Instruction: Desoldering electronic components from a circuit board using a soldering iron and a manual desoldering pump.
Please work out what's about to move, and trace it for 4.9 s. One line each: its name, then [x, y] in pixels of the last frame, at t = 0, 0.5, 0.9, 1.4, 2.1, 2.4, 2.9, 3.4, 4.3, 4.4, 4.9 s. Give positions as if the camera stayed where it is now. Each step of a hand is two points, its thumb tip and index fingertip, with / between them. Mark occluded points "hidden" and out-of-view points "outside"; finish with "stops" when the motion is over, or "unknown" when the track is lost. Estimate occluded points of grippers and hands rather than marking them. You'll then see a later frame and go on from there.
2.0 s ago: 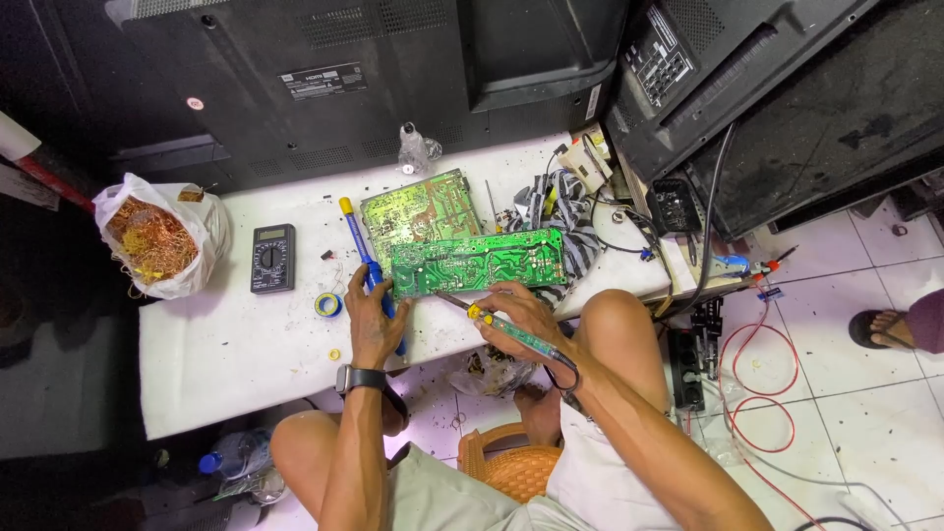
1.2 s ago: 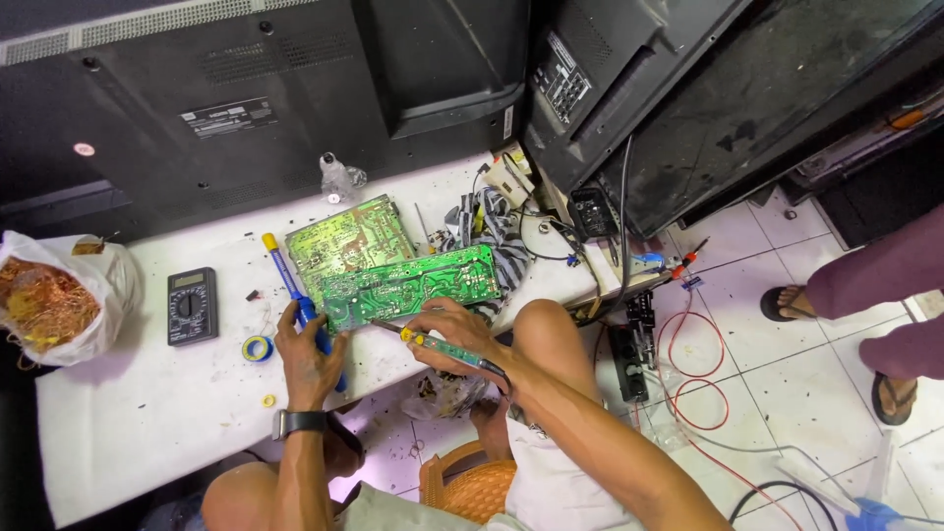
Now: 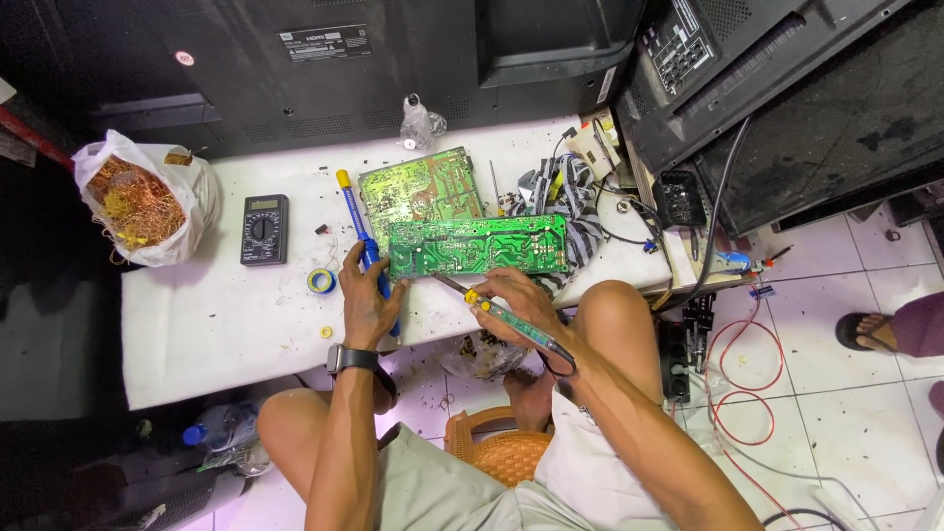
blue desoldering pump with yellow cap: [370, 248] [370, 248] [370, 249] [369, 247] [369, 247] [369, 248] [362, 254] [210, 345] [268, 346] [260, 348] [246, 326]
left hand: [405, 284]/[389, 261] [405, 284]/[389, 261] [404, 284]/[389, 262] [405, 286]/[389, 262] [405, 285]/[389, 262] [404, 285]/[389, 262] [379, 293]/[347, 255] [241, 362]/[203, 357] [296, 341]/[288, 344] [296, 344]/[285, 342] [277, 332]/[246, 325]

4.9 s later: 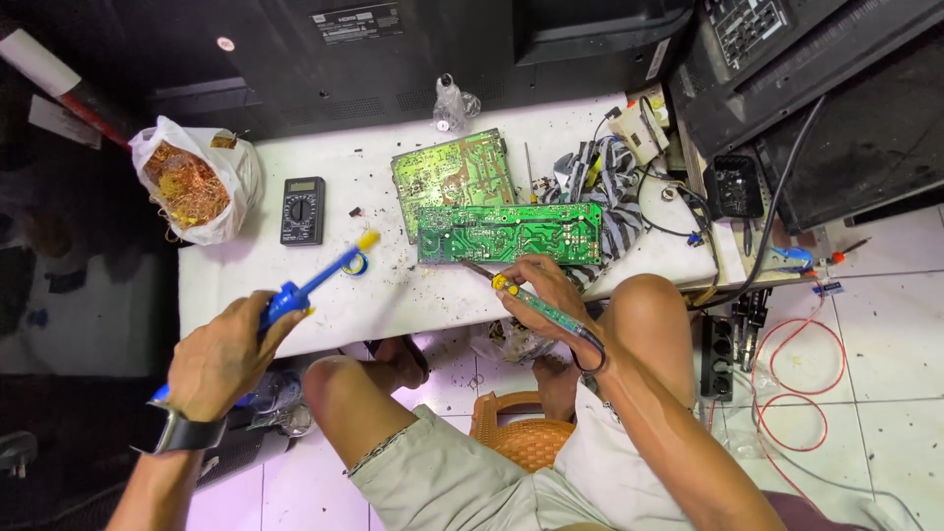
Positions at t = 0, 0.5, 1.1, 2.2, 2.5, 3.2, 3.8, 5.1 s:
blue desoldering pump with yellow cap: [277, 307] [374, 249] [386, 227] [370, 227] [355, 239] [361, 236] [360, 238] [373, 243]
left hand: [305, 315]/[279, 305] [403, 242]/[389, 224] [391, 219]/[387, 218] [364, 240]/[369, 208] [363, 257]/[347, 220] [376, 254]/[360, 215] [376, 256]/[359, 217] [390, 262]/[371, 221]

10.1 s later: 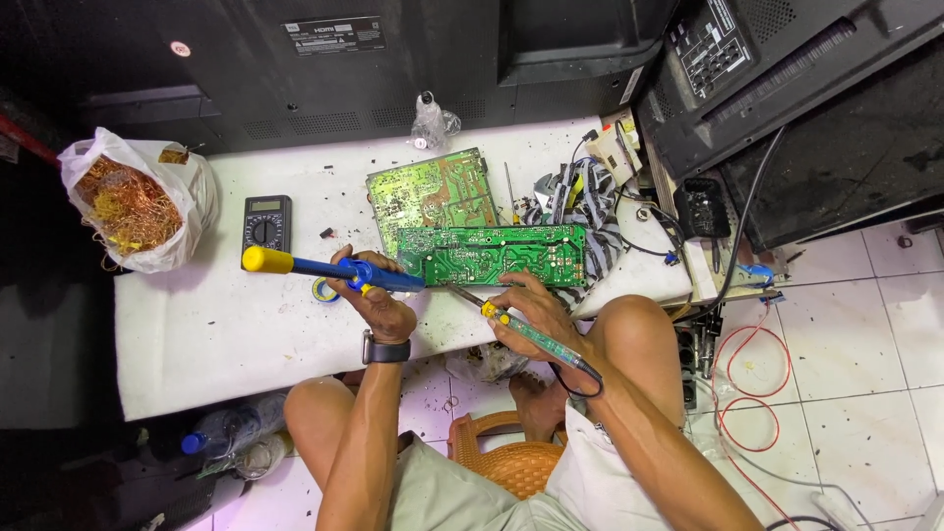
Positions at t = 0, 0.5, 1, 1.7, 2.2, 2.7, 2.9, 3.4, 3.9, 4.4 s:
blue desoldering pump with yellow cap: [351, 273] [352, 275] [355, 276] [359, 279] [301, 289] [297, 298] [344, 281] [355, 276] stops
left hand: [371, 293]/[347, 248] [373, 298]/[349, 252] [377, 299]/[353, 253] [380, 299]/[354, 254] [324, 308]/[290, 264] [315, 314]/[279, 277] [369, 298]/[332, 255] [378, 293]/[346, 252] stops

